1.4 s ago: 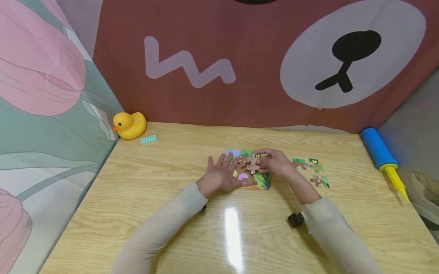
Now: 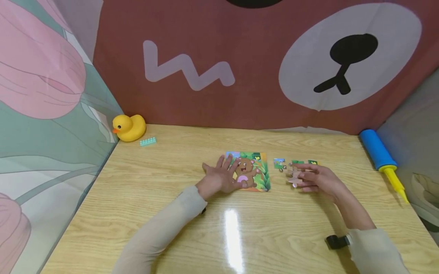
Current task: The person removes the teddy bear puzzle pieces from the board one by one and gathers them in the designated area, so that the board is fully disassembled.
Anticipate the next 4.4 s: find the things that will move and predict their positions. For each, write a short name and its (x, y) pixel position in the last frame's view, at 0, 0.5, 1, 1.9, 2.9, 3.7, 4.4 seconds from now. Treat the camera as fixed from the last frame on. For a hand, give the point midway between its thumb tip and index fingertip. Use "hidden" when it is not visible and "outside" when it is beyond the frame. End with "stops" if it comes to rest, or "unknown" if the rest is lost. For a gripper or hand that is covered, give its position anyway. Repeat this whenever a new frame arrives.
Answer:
brown bear torso puzzle piece: (295, 177) (304, 181) (304, 181) (302, 182) hidden hidden (299, 180)
right hand: (301, 169) (310, 175) (309, 174) (309, 173) (295, 168) (254, 162) (240, 159)

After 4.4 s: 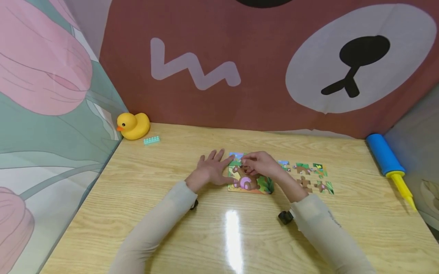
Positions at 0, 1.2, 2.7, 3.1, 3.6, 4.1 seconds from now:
puzzle edge piece with brown bear paw: (236, 170) (241, 167) (285, 172) (287, 177) (286, 180) (287, 181)
right hand: (244, 160) (246, 161) (292, 166) (294, 171) (293, 172) (296, 170)

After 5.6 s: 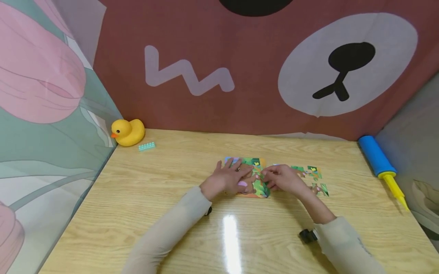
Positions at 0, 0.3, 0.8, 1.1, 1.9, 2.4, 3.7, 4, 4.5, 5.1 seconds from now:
green leafy corner puzzle piece: (261, 189) (261, 189) (261, 188) (261, 187) (270, 186) (297, 194) (328, 209) (327, 208) stops
right hand: (265, 174) (263, 174) (264, 175) (262, 179) (273, 179) (301, 187) (334, 198) (336, 195) (329, 187) (286, 176)

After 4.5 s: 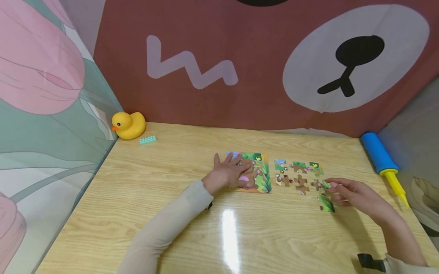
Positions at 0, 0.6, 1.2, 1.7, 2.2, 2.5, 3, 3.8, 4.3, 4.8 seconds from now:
puzzle piece with pink belly and brown leg: (249, 183) (249, 183) (249, 183) (249, 183) (247, 182) (247, 181) (256, 180) (283, 184) (297, 193) (304, 198)
left hand: (252, 173) (250, 173) (239, 174) unknown
right hand: (331, 183) (288, 172) (259, 170) (254, 170) (249, 176) (251, 176) (260, 173) (288, 176) (302, 183) (311, 190)

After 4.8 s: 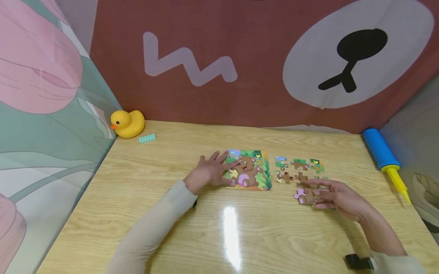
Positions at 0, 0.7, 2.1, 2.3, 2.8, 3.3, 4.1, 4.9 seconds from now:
yellow corner puzzle piece with bear foot: (233, 180) (233, 180) (233, 180) (233, 180) (233, 180) (233, 180) (235, 176) (261, 172)
right hand: (312, 188) (316, 188) (268, 165) (257, 166) (244, 168) (241, 169) (240, 169) (266, 164)

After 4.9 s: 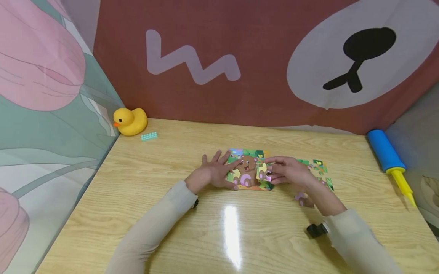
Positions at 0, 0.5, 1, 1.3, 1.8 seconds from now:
yellow corner puzzle piece with bear foot: (263, 172) (273, 176) (283, 185) (284, 191) (284, 194)
right hand: (269, 164) (278, 168) (288, 177) (289, 182) (288, 184)

